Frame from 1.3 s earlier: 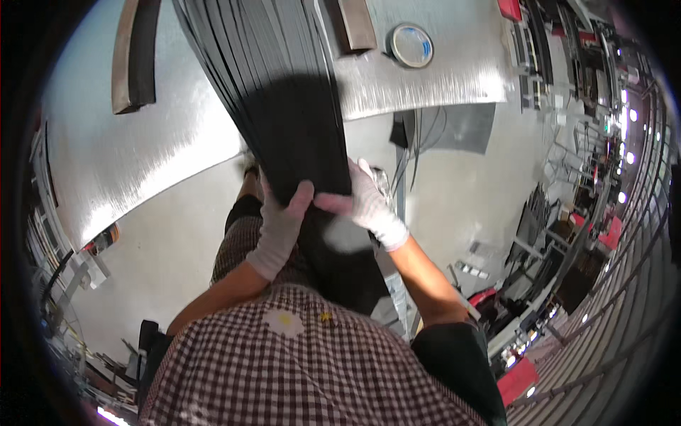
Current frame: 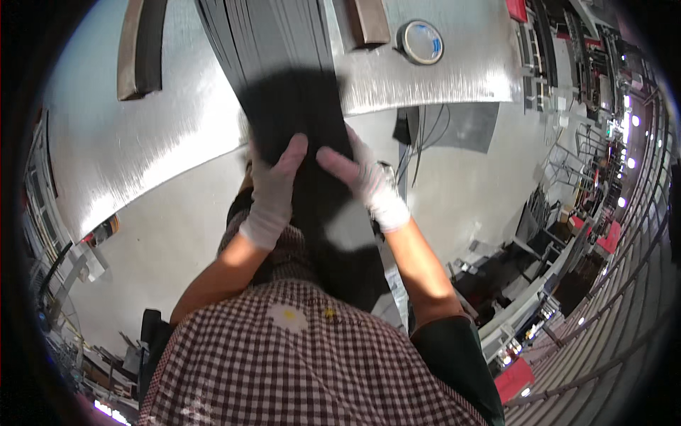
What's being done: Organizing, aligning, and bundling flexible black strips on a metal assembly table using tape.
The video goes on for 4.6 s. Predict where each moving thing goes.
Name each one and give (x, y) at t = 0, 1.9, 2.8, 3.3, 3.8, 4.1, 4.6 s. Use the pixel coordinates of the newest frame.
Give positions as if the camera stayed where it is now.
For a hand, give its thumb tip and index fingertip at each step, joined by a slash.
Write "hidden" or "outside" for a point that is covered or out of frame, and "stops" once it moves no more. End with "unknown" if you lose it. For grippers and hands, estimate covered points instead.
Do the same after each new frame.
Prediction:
bundle of long black strips: (301, 133) (298, 114) (318, 144) (319, 146) (314, 151) (316, 153) (322, 145)
left hand: (300, 148)/(279, 122) (119, 51)/(155, 41) (311, 160)/(284, 133) (321, 159)/(291, 126) (318, 173)/(288, 139) (319, 169)/(285, 136) (311, 161)/(287, 136)
right hand: (321, 155)/(327, 118) (354, 189)/(368, 157) (340, 173)/(356, 128) (343, 177)/(362, 124) (345, 181)/(357, 136) (330, 192)/(352, 136) (340, 169)/(350, 133)

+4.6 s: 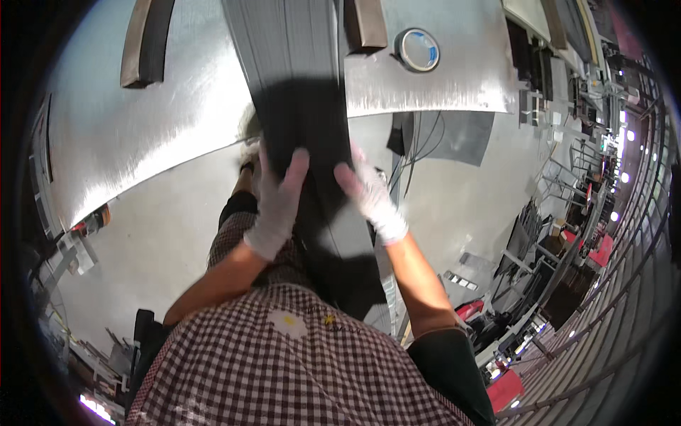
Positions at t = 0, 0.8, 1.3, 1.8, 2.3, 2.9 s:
bundle of long black strips: (311, 144) (308, 147) (308, 153) (311, 155) (315, 162) (313, 173)
left hand: (298, 158)/(276, 134) (310, 165)/(277, 132) (307, 170)/(274, 135) (307, 165)/(278, 139) (294, 140)/(271, 120) (288, 140)/(259, 122)
right hand: (327, 168)/(339, 133) (315, 212)/(345, 136) (315, 204)/(349, 131) (326, 184)/(343, 135) (336, 149)/(337, 124) (335, 157)/(338, 131)

